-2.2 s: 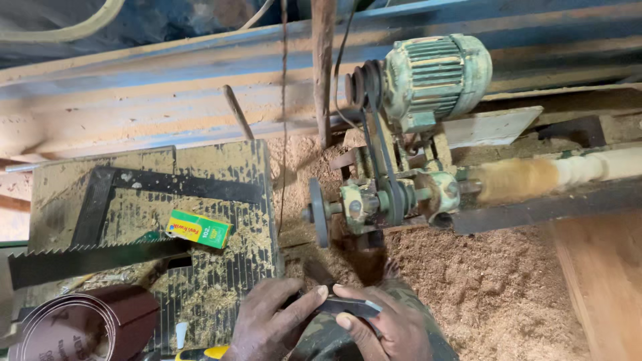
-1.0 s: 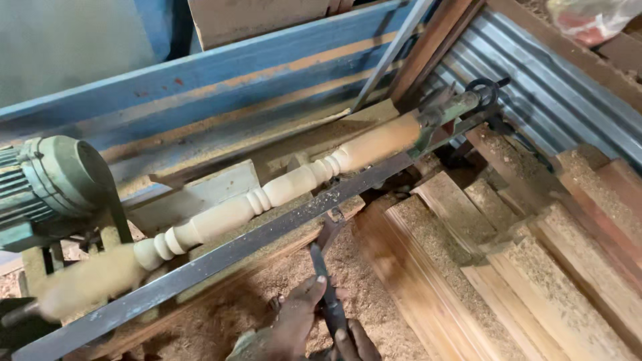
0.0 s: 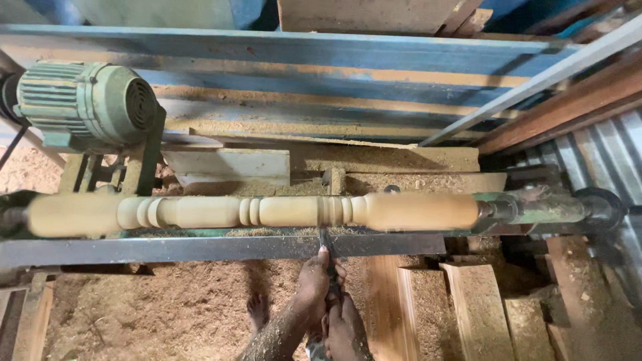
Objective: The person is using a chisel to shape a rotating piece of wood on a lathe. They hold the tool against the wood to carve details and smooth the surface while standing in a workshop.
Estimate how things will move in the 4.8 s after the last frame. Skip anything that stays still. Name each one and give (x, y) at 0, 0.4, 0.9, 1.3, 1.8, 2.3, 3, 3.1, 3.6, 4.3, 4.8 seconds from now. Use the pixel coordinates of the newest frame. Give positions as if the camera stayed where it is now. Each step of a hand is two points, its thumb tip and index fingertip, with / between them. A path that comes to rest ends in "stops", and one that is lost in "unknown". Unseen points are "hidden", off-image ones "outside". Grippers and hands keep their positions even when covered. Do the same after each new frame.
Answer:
dark metal turning chisel: (331, 279) (378, 257) (394, 244) (397, 239) (397, 238) (405, 234) (409, 236) (409, 236) (403, 235) (393, 243) (405, 239)
left hand: (321, 250)/(337, 266) (373, 229)/(392, 243) (392, 218)/(406, 231) (392, 213)/(407, 227) (391, 217)/(405, 226) (389, 214)/(404, 228) (388, 219)/(400, 224) (387, 219)/(400, 226) (384, 221)/(399, 228) (384, 220)/(402, 234) (386, 217)/(403, 228)
right hand: (333, 290)/(329, 296) (381, 271)/(379, 270) (392, 266)/(389, 263) (397, 257)/(391, 258) (399, 258)/(395, 254) (416, 244)/(399, 238) (421, 251)/(411, 252) (419, 249)/(408, 244) (414, 251)/(405, 260) (395, 267)/(387, 265) (414, 259)/(405, 256)

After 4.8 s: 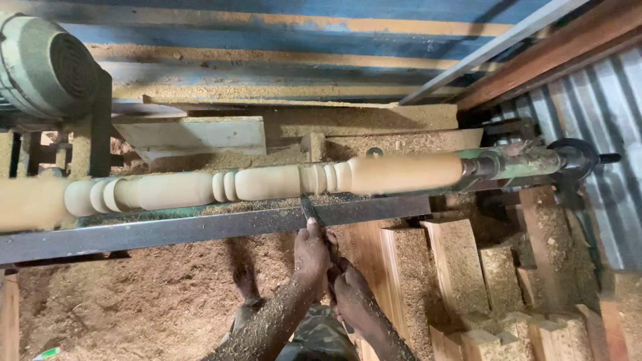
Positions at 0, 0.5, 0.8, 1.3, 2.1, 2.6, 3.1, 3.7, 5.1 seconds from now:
dark metal turning chisel: (329, 249) (313, 251) (315, 253) (320, 250) (326, 251) (322, 252) (328, 250) (322, 252) (336, 248)
right hand: (336, 272)/(330, 265) (311, 273)/(304, 266) (309, 274)/(301, 276) (317, 268)/(313, 262) (324, 269)/(313, 274) (320, 270)/(309, 275) (329, 267)/(316, 268) (317, 270)/(307, 278) (338, 262)/(333, 273)

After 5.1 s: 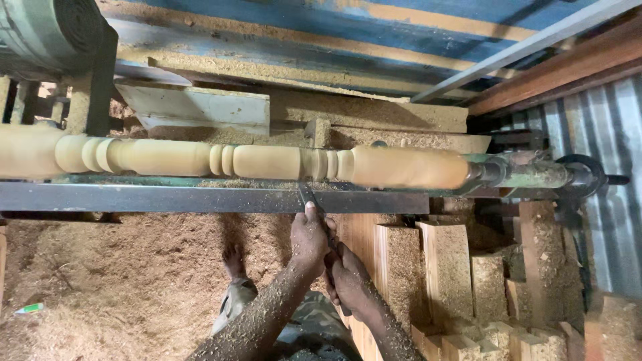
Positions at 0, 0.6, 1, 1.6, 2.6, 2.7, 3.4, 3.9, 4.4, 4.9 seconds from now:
dark metal turning chisel: (329, 237) (312, 238) (314, 238) (305, 244) (287, 247) (292, 249) (297, 241) (309, 244) (304, 245) (294, 242)
left hand: (309, 204)/(322, 218) (305, 206)/(318, 225) (304, 209)/(320, 229) (292, 214)/(309, 233) (289, 215)/(305, 233) (291, 218)/(307, 233) (289, 213)/(306, 226) (295, 216)/(309, 229) (298, 217)/(312, 230) (297, 211)/(311, 230)
right hand: (330, 250)/(323, 261) (310, 257)/(302, 254) (314, 259)/(305, 257) (304, 263)/(295, 263) (283, 263)/(278, 264) (289, 268)/(283, 269) (288, 260)/(287, 258) (312, 260)/(304, 254) (306, 264)/(300, 262) (294, 261)/(294, 257)

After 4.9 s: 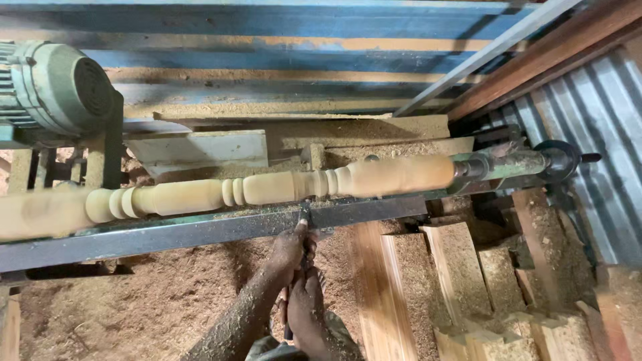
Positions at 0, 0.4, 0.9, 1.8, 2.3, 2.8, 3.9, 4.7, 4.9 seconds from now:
dark metal turning chisel: (303, 255) (323, 265) (313, 262) (295, 257) (317, 251) (303, 254) (320, 249) (313, 249) (313, 250)
left hand: (301, 224)/(317, 240) (260, 281)/(266, 301) (295, 243)/(310, 241) (288, 224)/(304, 243) (293, 220)/(312, 232) (294, 223)/(310, 241) (297, 219)/(316, 234) stops
right hand: (305, 274)/(305, 270) (319, 290)/(322, 291) (317, 286)/(315, 289) (294, 277)/(288, 278) (320, 267)/(322, 260) (301, 275)/(297, 275) (324, 263)/(319, 266) (311, 261)/(302, 275) (311, 260)/(301, 270)

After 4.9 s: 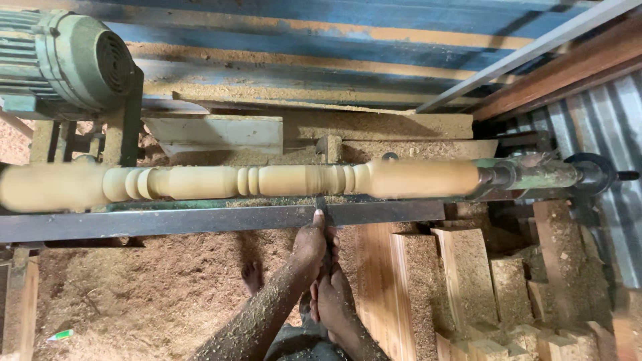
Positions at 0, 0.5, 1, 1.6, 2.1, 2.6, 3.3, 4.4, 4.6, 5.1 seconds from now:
dark metal turning chisel: (326, 249) (341, 251) (330, 249) (322, 248) (321, 248) (338, 247) (330, 248) (331, 254) (323, 256) (314, 253)
left hand: (316, 213)/(331, 235) (317, 214)/(335, 231) (315, 214)/(332, 234) (314, 212)/(330, 234) (316, 210)/(332, 237) (324, 217)/(343, 228) (327, 215)/(341, 234) (311, 224)/(330, 233) (303, 222)/(325, 232) (305, 222)/(324, 236)
right hand: (324, 260)/(313, 269) (340, 255)/(334, 269) (328, 261)/(321, 259) (319, 261)/(307, 270) (315, 261)/(306, 264) (337, 266)/(335, 265) (324, 265)/(316, 269) (334, 270)/(328, 275) (324, 267)/(316, 271) (309, 274)/(305, 266)

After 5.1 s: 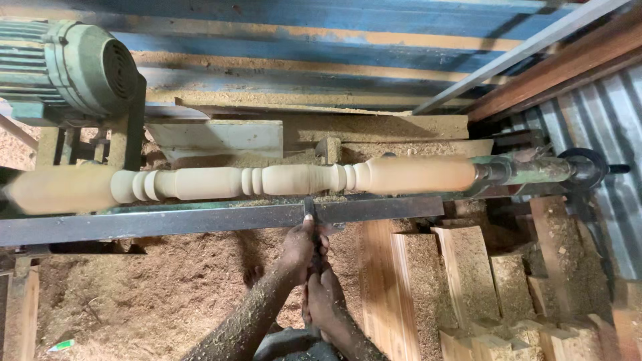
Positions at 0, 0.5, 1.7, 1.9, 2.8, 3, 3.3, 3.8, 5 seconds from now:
dark metal turning chisel: (315, 249) (321, 246) (319, 250) (309, 249) (318, 247) (322, 248) (328, 243) (318, 243) (320, 243)
right hand: (310, 269)/(306, 262) (322, 257)/(317, 255) (319, 268)/(312, 270) (303, 270)/(295, 273) (313, 261)/(302, 268) (324, 267)/(314, 269) (331, 253)/(321, 265) (314, 260)/(303, 260) (319, 262)/(309, 265)

